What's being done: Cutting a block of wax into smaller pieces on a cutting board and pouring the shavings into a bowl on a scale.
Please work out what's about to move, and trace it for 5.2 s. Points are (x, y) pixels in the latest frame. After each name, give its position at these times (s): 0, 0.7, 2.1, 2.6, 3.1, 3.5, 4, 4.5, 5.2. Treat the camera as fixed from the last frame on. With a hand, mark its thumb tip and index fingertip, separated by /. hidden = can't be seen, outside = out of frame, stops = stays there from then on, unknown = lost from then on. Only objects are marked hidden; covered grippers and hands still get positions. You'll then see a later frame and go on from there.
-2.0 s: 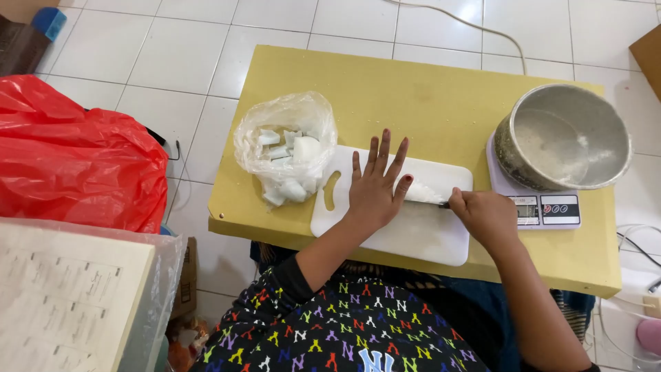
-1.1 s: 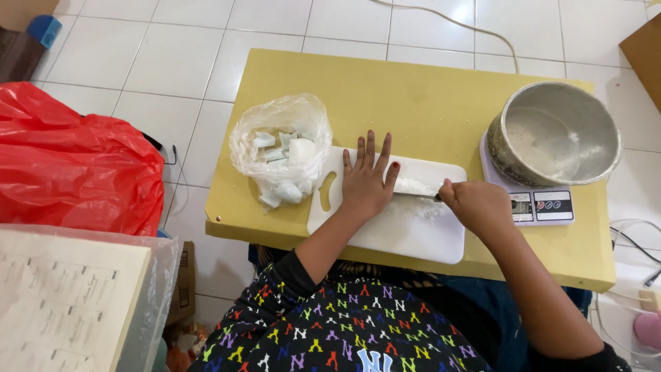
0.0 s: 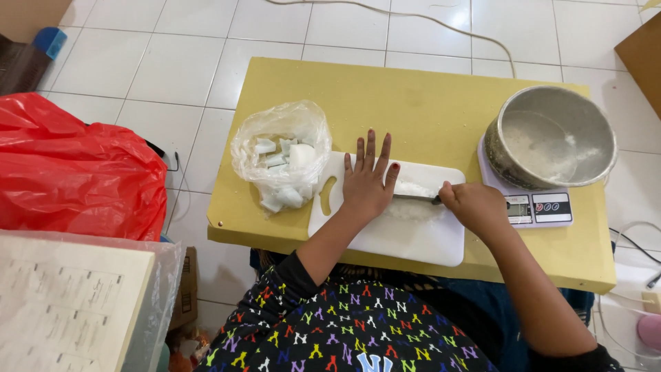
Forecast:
knife with black and red handle: (435, 199) (430, 191) (433, 194) (434, 186) (432, 184) (430, 188) (427, 195) (427, 200) (429, 203)
left hand: (397, 164)/(388, 136) (392, 155)/(380, 130) (399, 156)/(386, 130) (393, 152)/(382, 131) (395, 141)/(385, 114) (397, 143)/(388, 117) (395, 148)/(382, 121) (396, 152)/(385, 124) (393, 156)/(382, 125)
right hand: (446, 185)/(450, 206) (444, 178)/(450, 198) (442, 181)/(446, 200) (447, 172)/(452, 191) (443, 172)/(447, 192) (444, 176)/(449, 199) (444, 184)/(446, 204) (442, 189)/(445, 210) (502, 227)/(505, 219)

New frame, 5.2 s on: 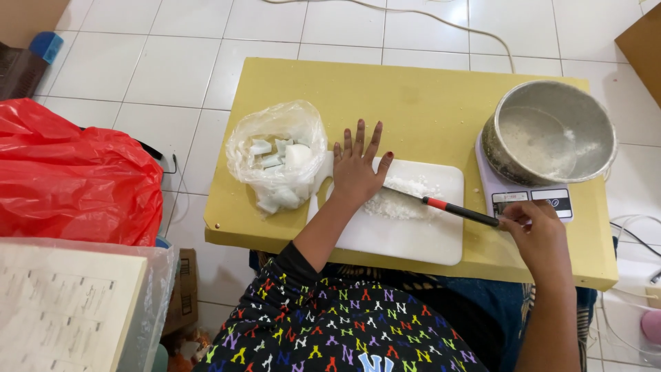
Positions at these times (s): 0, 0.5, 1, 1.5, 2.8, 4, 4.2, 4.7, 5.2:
knife with black and red handle: (428, 200) (428, 200) (430, 196) (428, 199) (418, 205) (421, 201) (420, 195) (412, 191) (413, 188)
left hand: (390, 155)/(379, 123) (390, 154)/(378, 124) (392, 155)/(379, 128) (385, 159)/(375, 133) (375, 159)/(364, 137) (373, 164)/(364, 135) (374, 160)/(373, 127) (381, 148)/(370, 123) (376, 148)/(364, 123)
right hand: (503, 224)/(505, 216) (487, 192)/(483, 193) (447, 207)/(450, 201) (443, 209)/(442, 205) (417, 195)/(434, 216) (429, 189)/(438, 205) (425, 179)/(437, 199) (421, 176)/(431, 196) (421, 174)/(434, 195)

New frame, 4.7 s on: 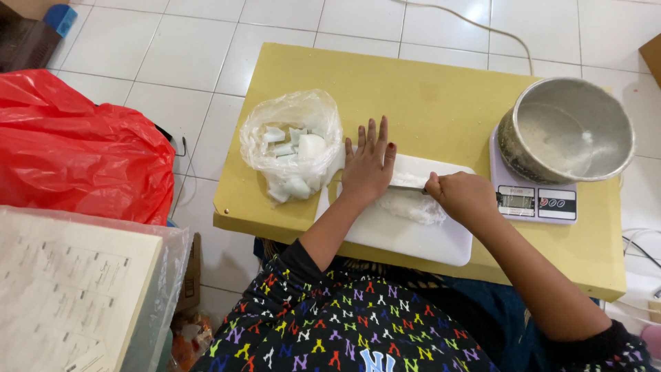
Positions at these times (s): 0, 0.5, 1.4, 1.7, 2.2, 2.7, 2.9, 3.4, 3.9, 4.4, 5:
knife with black and red handle: (423, 190) (424, 188) (421, 176) (426, 172) (424, 176) (425, 173) (425, 173) (426, 168) stops
left hand: (395, 145)/(385, 119) (391, 145)/(379, 119) (387, 140)/(374, 113) (391, 137)/(381, 109) (400, 131)/(387, 104) (399, 130)/(386, 104) (397, 129)/(384, 103) (396, 129)/(384, 105) (389, 124)/(376, 102) (392, 126)/(379, 102) (402, 121)/(392, 94)
right hand: (433, 176)/(442, 197) (433, 174)/(444, 196) (427, 162)/(441, 178) (426, 157)/(442, 177) (426, 162)/(438, 184) (427, 161)/(440, 180) (428, 161)/(438, 182) (429, 154)/(441, 175) (430, 147)/(441, 169) (429, 156)/(440, 176) (438, 153)/(448, 170)

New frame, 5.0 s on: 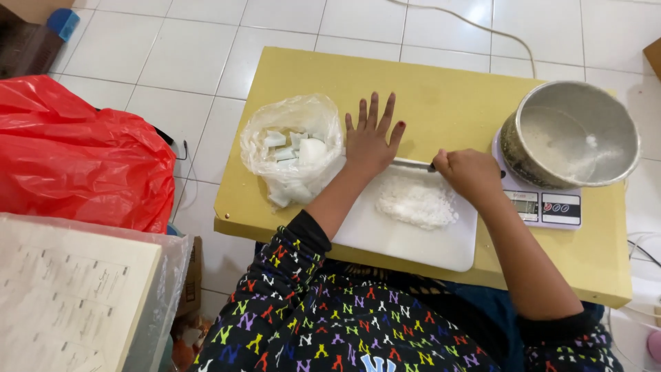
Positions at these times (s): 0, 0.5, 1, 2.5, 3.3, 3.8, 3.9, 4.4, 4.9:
knife with black and red handle: (430, 167) (447, 203) (447, 209) (444, 238) (449, 204) (449, 197) (447, 198) (449, 169) (450, 198)
left hand: (403, 123)/(393, 96) (422, 161)/(413, 131) (425, 157)/(417, 126) (453, 161)/(458, 124) (401, 153)/(391, 124) (400, 151)/(389, 123) (402, 150)/(391, 122) (408, 116)/(395, 86) (417, 148)/(408, 119)
right hand: (440, 155)/(450, 172) (461, 189)/(467, 210) (462, 195)/(468, 218) (452, 241)/(453, 264) (459, 192)/(468, 211) (457, 184)/(467, 202) (460, 184)/(464, 202) (459, 156)/(466, 175) (465, 189)/(469, 206)

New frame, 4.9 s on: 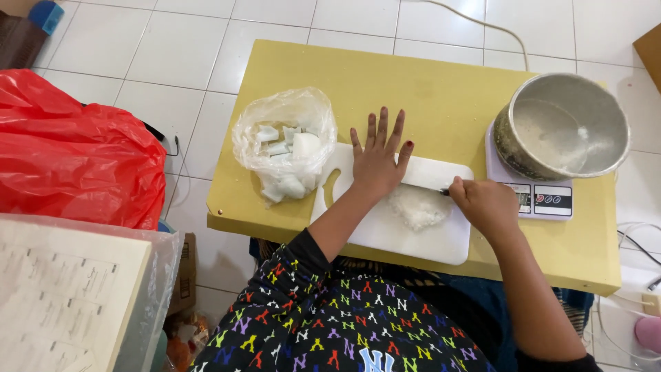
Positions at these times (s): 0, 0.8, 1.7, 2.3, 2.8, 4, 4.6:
knife with black and red handle: (444, 192) (449, 207) (448, 205) (467, 213) (453, 216) (446, 214) (445, 212)
left hand: (411, 142)/(402, 113) (427, 144)/(421, 115) (416, 152)/(406, 121) (382, 182)/(374, 142) (372, 173)/(362, 137) (401, 181)/(398, 137) (407, 174)/(399, 138)
right hand: (458, 182)/(463, 200) (462, 200)/(466, 220) (462, 195)/(468, 218) (482, 214)/(474, 244) (468, 214)/(463, 248) (459, 201)/(463, 221) (459, 198)/(464, 220)

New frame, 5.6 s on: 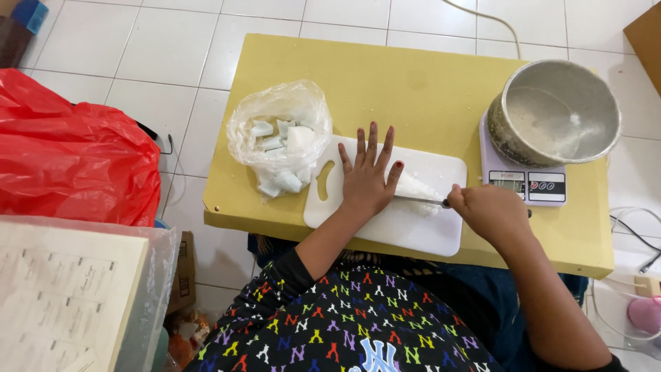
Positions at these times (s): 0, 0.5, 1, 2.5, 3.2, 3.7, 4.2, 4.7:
knife with black and red handle: (444, 203) (443, 203) (440, 201) (442, 199) (436, 192) (440, 189) (434, 182) (433, 185)
left hand: (402, 164)/(392, 129) (400, 164)/(390, 131) (399, 162)/(388, 129) (412, 160)/(402, 123) (405, 152)/(392, 118) (409, 154)/(399, 120) (401, 140)/(388, 108) (394, 138)/(382, 108)
right hand: (456, 190)/(461, 211) (455, 189)/(462, 212) (452, 188)/(460, 211) (458, 187)/(463, 210) (450, 180)/(456, 200) (453, 176)/(460, 198) (444, 172)/(452, 192) (446, 175)/(452, 196)

